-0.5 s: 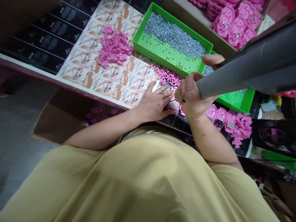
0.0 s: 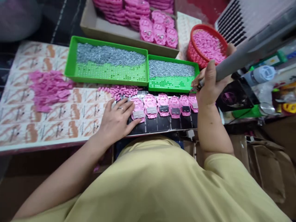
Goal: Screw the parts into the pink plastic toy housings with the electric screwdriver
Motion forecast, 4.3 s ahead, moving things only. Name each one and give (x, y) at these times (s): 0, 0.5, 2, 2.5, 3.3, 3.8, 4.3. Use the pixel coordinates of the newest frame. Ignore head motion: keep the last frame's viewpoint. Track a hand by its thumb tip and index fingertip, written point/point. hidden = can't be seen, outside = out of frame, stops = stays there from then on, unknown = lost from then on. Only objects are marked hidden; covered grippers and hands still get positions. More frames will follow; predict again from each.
small pink antenna peg: hidden hidden hidden (114, 100) (96, 113) stops
left hand: (139, 119)/(136, 107) (156, 118)/(159, 104) (131, 136)/(135, 122) (113, 131)/(116, 124) (124, 135)/(129, 125) (122, 135)/(126, 126) (122, 135)/(125, 125)

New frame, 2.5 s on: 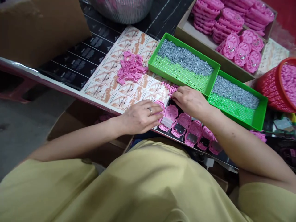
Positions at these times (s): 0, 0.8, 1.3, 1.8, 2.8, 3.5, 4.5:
small pink antenna peg: (172, 96) (153, 100) (152, 101) (156, 101) stops
left hand: (160, 122)/(163, 117) (164, 131)/(171, 124) (163, 129)/(170, 123) (163, 129)/(169, 123) (164, 131)/(169, 124) (162, 130)/(168, 124) (180, 137)/(184, 128)
right hand: (175, 98)/(175, 99) (154, 99)/(158, 100) (155, 100)/(157, 98) (198, 98)/(194, 99) (166, 104)/(170, 105) (163, 104)/(169, 101) (194, 103)/(189, 100)

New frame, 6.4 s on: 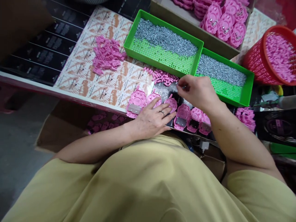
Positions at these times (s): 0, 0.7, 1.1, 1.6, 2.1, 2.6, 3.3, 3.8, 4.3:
small pink antenna peg: (179, 86) (178, 101) (182, 101) stops
small pink antenna peg: hidden hidden hidden (171, 80) (201, 105) (192, 106) (194, 105) stops
small pink antenna peg: hidden hidden hidden hidden hidden hidden hidden (218, 90) (207, 107)
left hand: (171, 126)/(176, 113) (179, 125)/(184, 121) (180, 126)/(184, 122) (179, 130)/(183, 121) (192, 131)/(198, 124) (191, 129)/(197, 125) (190, 127)/(195, 124) (202, 137)/(212, 127) (203, 131)/(209, 127)
right hand: (179, 87)/(176, 84) (176, 100)/(181, 102) (178, 95)/(181, 92) (174, 84)/(171, 85) (200, 104)/(200, 104) (191, 106)/(194, 105) unknown

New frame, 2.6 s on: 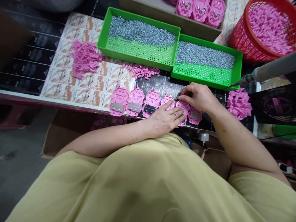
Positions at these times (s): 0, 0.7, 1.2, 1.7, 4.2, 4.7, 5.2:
small pink antenna peg: hidden hidden (194, 75) (192, 96) stops
small pink plastic clip: hidden hidden hidden hidden hidden (224, 101) (205, 102)
left hand: (179, 121)/(186, 116) (178, 119)/(184, 116) (191, 128)/(200, 116) (192, 121)/(199, 117) unknown

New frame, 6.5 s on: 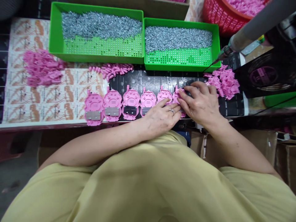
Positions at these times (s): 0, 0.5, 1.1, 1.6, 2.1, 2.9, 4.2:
flat pink plastic lever: hidden (162, 97) (164, 101) (166, 102) (165, 100) (163, 94) hidden
left hand: (178, 115)/(178, 114) (168, 104)/(168, 100) (167, 105)/(171, 89) (171, 104)/(174, 99) (165, 101)/(168, 95) (163, 115)/(166, 111) (61, 74)/(63, 75)
right hand: (179, 98)/(179, 92) (181, 97)/(177, 91) (165, 108)/(160, 99) (172, 106)/(166, 107) (172, 109)/(169, 102) (168, 96)/(165, 93) (153, 90)/(148, 85)

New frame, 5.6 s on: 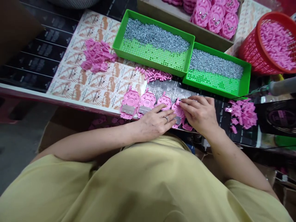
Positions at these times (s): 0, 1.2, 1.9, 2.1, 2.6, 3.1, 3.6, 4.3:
flat pink plastic lever: hidden (121, 69) (162, 94) (170, 98) (164, 99) (165, 98) (164, 100) (164, 101)
left hand: (171, 124)/(177, 121) (118, 74)/(120, 70) (157, 99)/(165, 90) (157, 114)/(162, 112) (157, 120)/(162, 116) (160, 119)/(163, 115) stops
right hand: (181, 108)/(179, 105) (171, 101)/(169, 97) (168, 99)/(166, 95) (172, 100)/(171, 98) (167, 102)/(166, 100) (167, 99)/(167, 100) (164, 103)/(166, 100) (165, 104)/(166, 99)

